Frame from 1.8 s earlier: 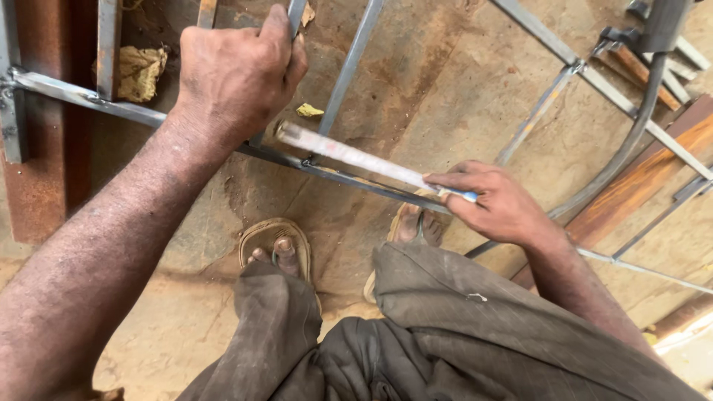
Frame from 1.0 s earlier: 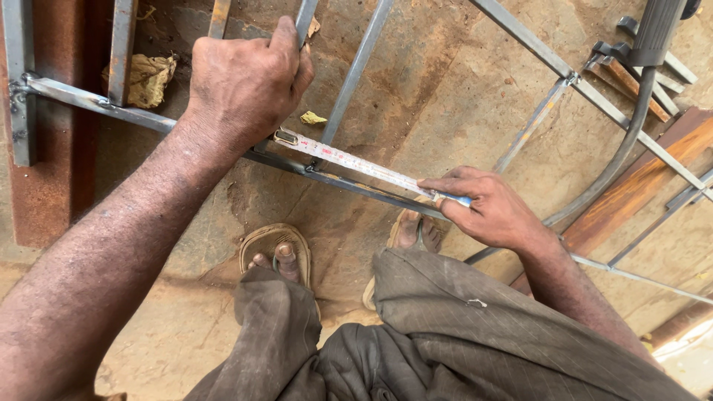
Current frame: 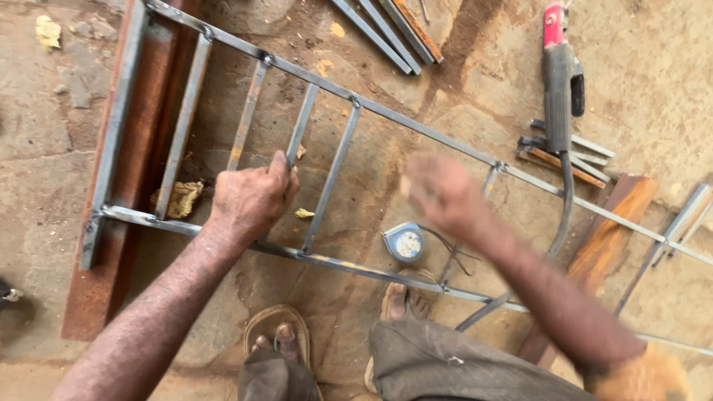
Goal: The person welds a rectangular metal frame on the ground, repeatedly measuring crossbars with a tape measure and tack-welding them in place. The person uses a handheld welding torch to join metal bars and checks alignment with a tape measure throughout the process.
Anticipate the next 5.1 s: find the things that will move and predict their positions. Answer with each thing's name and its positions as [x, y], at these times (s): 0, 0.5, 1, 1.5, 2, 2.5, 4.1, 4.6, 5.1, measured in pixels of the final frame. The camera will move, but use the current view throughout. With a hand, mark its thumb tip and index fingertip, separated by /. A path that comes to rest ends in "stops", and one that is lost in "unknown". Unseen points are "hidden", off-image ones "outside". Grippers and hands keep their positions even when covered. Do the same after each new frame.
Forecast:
red and black welding electrode holder: [559, 76] [559, 76] [559, 76] [571, 64] [578, 57] [502, 194] [410, 210] [408, 207] [524, 120]
short square steel crossbar: [290, 159] [290, 164] [290, 160] [291, 157] [287, 164] [288, 171] [284, 168] [282, 169] [287, 174]
left hand: [294, 171]/[279, 161] [293, 175]/[279, 165] [295, 175]/[279, 162] [296, 170]/[280, 150] [294, 174]/[279, 160] [294, 181]/[280, 169] [288, 187]/[277, 197] [286, 181]/[276, 176] [290, 182]/[282, 172]
right hand: [399, 191]/[395, 170] [314, 89]/[297, 59] [317, 85]/[293, 28] unknown

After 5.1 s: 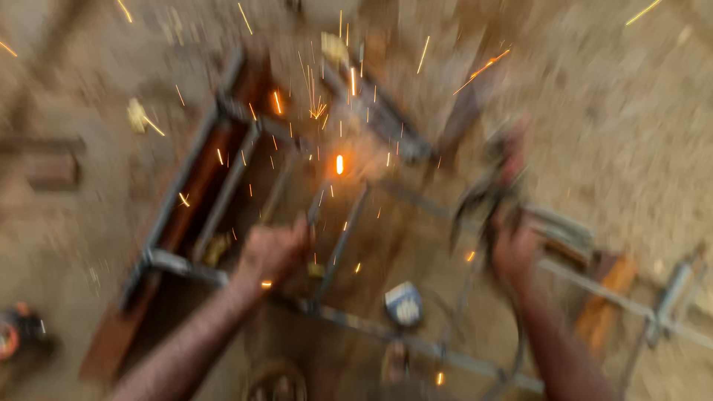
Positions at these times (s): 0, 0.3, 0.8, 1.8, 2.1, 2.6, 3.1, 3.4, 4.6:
blue tape measure: [403, 304] [403, 304] [410, 298] [411, 338] [416, 338] [405, 333] [410, 330] [429, 328] [446, 331]
red and black welding electrode holder: [507, 189] [537, 149] [521, 189] stops
short square steel crossbar: [306, 228] [309, 231] [316, 214] [315, 239] [311, 227] [314, 232] stops
left hand: [307, 236]/[301, 227] [313, 238]/[300, 228] [319, 227]/[305, 228] [288, 299]/[284, 297] [306, 229]/[286, 218] [321, 242]/[286, 229] [324, 245]/[288, 223] [323, 245]/[291, 218] [315, 248]/[295, 222]
right hand: [499, 210]/[512, 201] [529, 180]/[550, 156] [420, 322]/[405, 290] [404, 344]/[387, 321] [420, 344]/[397, 319] [409, 340]/[383, 318] [413, 334]/[385, 315] [429, 335]/[402, 317] [447, 338]/[419, 319]

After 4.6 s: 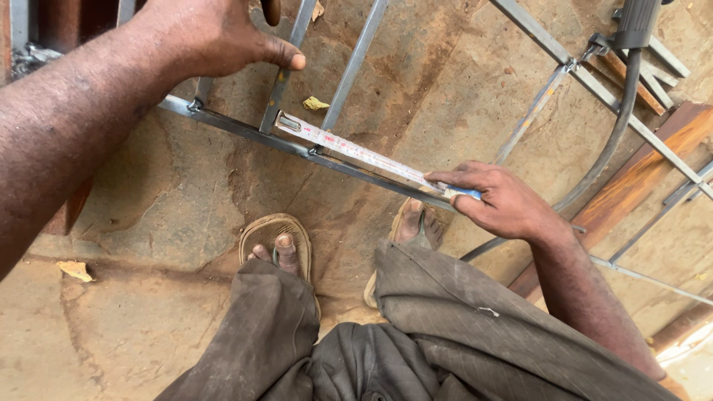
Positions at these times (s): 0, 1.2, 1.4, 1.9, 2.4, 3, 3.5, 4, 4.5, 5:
blue tape measure: [461, 193] [406, 153] stops
red and black welding electrode holder: [637, 19] [637, 19] outside outside [632, 198] [380, 219] [367, 224] [363, 223] [359, 216] [357, 215]
short square steel crossbar: [296, 39] [284, 19] [285, 12] [279, 24] [260, 19] [280, 18] [276, 11] [262, 3] outside [270, 15]
left hand: [296, 67]/[263, 23] [285, 63]/[271, 10] [286, 60]/[269, 6] [285, 68]/[272, 23] [277, 44]/[261, 18] [284, 48]/[252, 22] [284, 52]/[240, 4] [274, 47]/[239, 1] [283, 45]/outside [281, 49]/[246, 8]
right hand: [460, 200]/[429, 177] [456, 91]/[477, 67] outside outside [626, 187]/[612, 163] [418, 250]/[409, 207] [406, 253]/[396, 208] [401, 249]/[387, 204] [402, 253]/[393, 209] [396, 248]/[386, 202]

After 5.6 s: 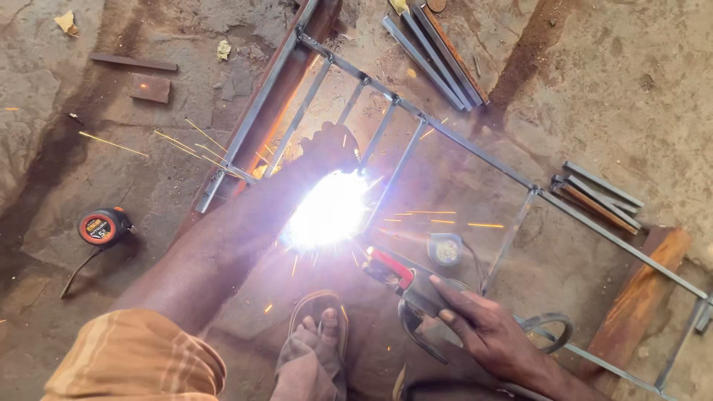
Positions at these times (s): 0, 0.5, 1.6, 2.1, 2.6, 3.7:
blue tape measure: [444, 250] [444, 250] [444, 250] [444, 250] [444, 250] [436, 294]
red and black welding electrode holder: [414, 286] [421, 296] outside outside outside outside
short square steel crossbar: [369, 153] [370, 128] hidden hidden [307, 171] [314, 191]
right hand: [446, 315]/[434, 278] [451, 312]/[442, 275] outside outside outside [425, 324]/[440, 287]

